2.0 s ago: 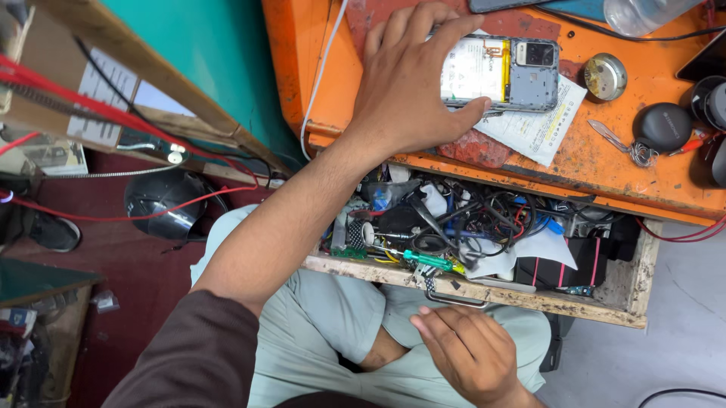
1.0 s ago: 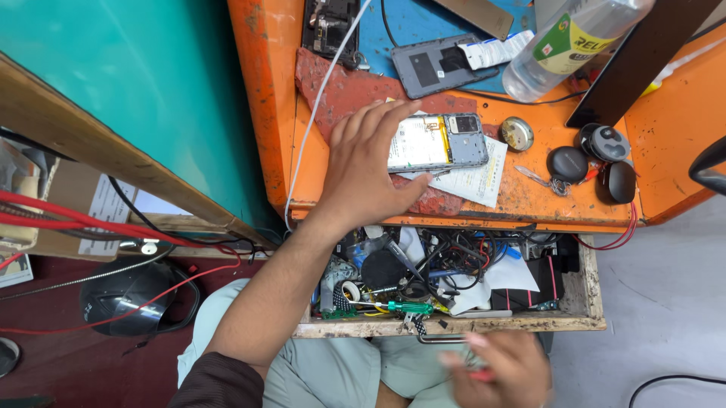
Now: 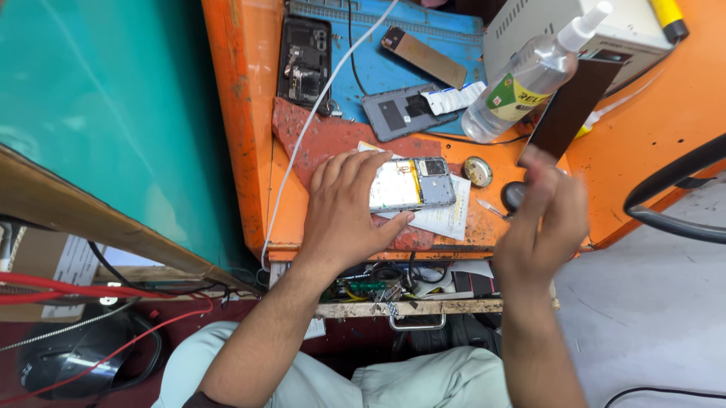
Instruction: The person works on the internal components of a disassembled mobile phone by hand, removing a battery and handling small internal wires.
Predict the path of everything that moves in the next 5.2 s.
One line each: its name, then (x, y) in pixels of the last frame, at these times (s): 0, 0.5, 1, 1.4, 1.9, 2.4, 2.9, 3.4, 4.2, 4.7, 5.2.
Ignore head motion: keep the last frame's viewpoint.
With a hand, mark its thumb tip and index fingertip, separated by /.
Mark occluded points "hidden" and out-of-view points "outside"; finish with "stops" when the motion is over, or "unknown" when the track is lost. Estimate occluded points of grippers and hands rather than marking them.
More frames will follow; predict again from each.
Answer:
red and yellow toothbrush: (511, 205) (634, 32) (649, 83) (646, 88) (658, 75) (482, 203) (479, 197) (460, 192) (470, 195) (471, 202) (463, 195)
left hand: (407, 217)/(384, 153) (407, 219)/(387, 156) (408, 218)/(391, 154) (405, 219)/(389, 155) (404, 219)/(386, 154) (386, 219)/(377, 150) stops
right hand: (545, 179)/(525, 163) (599, 2)/outside (604, 27)/(615, 10) (579, 36)/(581, 41) (588, 18)/(590, 23) (427, 214)/(430, 204) (424, 215)/(424, 204) (403, 220)/(400, 211) (411, 214)/(410, 206) (415, 210)/(417, 200) (406, 215)/(405, 207)

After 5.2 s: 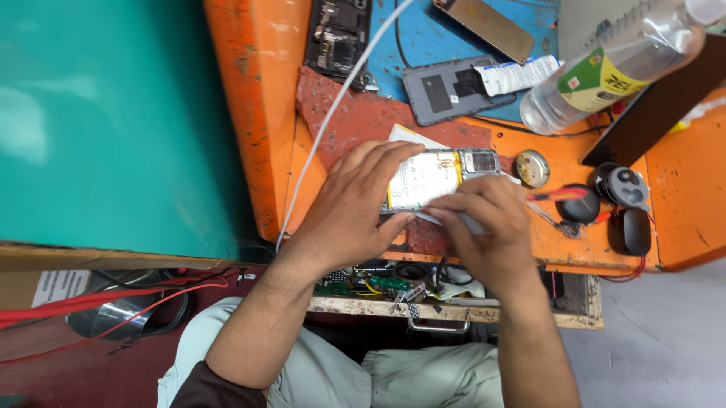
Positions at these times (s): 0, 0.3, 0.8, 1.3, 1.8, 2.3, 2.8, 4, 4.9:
red and yellow toothbrush: (510, 201) (521, 204) (519, 205) (556, 213) (517, 203) (501, 196) (519, 196) (530, 203) (553, 204)
right hand: (437, 214)/(438, 206) (441, 214)/(445, 206) (442, 214)/(443, 206) (476, 207)/(478, 201) (436, 219)/(439, 210) (418, 214)/(417, 205) (442, 210)/(443, 202) (453, 211)/(456, 203) (475, 207)/(479, 194)

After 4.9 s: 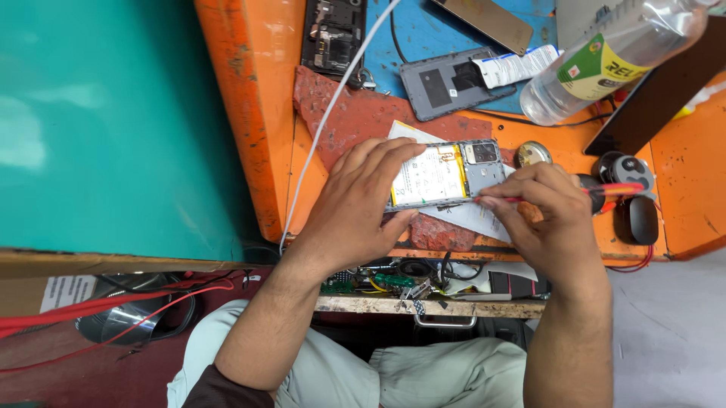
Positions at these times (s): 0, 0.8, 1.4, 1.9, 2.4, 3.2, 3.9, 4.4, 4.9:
red and yellow toothbrush: (561, 195) (580, 237) (535, 246) (543, 243) (529, 269) (547, 243) (532, 257) (535, 265) (518, 274)
left hand: (414, 217)/(417, 148) (415, 214)/(416, 141) (439, 210)/(406, 135) stops
right hand: (482, 200)/(485, 188) (510, 181)/(523, 187) (508, 187)/(511, 173) (512, 191)/(509, 157) (503, 213)/(500, 181) (512, 187)/(513, 155) (504, 205)/(496, 175) (505, 214)/(499, 182) (488, 233)/(481, 204)

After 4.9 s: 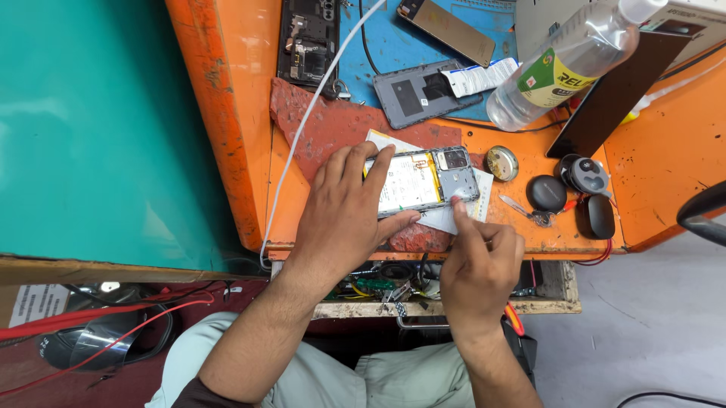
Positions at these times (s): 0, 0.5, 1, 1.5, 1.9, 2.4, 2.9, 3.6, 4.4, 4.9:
right hand: (463, 233)/(455, 206) (473, 224)/(459, 196) (479, 216)/(471, 189) (455, 236)/(444, 207) (466, 226)/(460, 199) (458, 234)/(450, 206) (453, 241)/(441, 210) (458, 232)/(445, 205) (481, 212)/(473, 187) (465, 219)/(456, 200)

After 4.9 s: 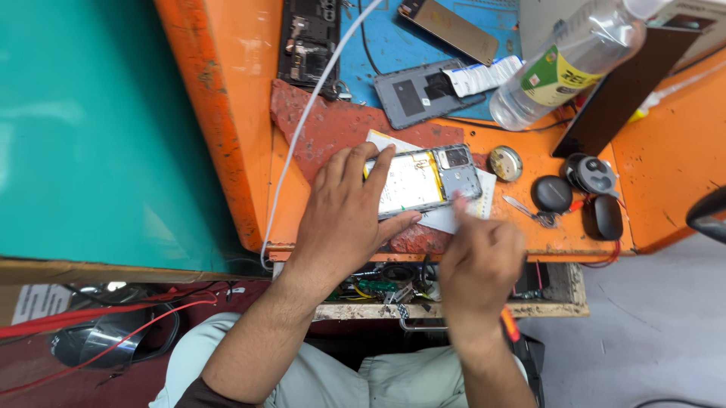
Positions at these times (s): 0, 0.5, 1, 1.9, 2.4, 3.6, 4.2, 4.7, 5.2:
red and yellow toothbrush: (488, 271) (485, 270) (492, 267) (504, 256) (516, 244) (527, 216) (511, 225) (522, 235) (523, 234)
right hand: (465, 220)/(455, 201) (458, 231)/(446, 211) (465, 219)/(453, 200) (475, 212)/(462, 193) (487, 203)/(478, 182) (485, 195)/(474, 179) (473, 207)/(465, 196) (485, 201)/(476, 191) (492, 201)/(486, 189)

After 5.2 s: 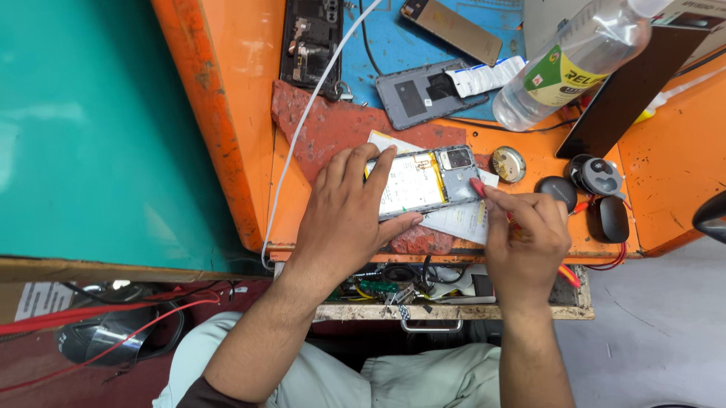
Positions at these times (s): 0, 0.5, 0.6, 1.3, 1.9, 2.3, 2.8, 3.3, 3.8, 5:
red and yellow toothbrush: (526, 233) (524, 249) (510, 258) (523, 242) (526, 268) (520, 257) (523, 255) (528, 254) (711, 66) (522, 238)
left hand: (415, 220)/(386, 149) (415, 221)/(385, 149) (417, 218)/(388, 146) (417, 220)/(387, 149) (417, 219)/(389, 147) (416, 219)/(388, 149) (412, 222)/(385, 150) (411, 219)/(384, 148) (412, 222)/(384, 149) (383, 214)/(390, 154)
right hand: (495, 200)/(489, 189) (490, 205)/(488, 192) (473, 222)/(457, 203) (491, 196)/(487, 184) (483, 211)/(478, 199) (486, 198)/(484, 188) (481, 191)/(481, 193) (491, 194)/(490, 192) outside (479, 218)/(476, 206)

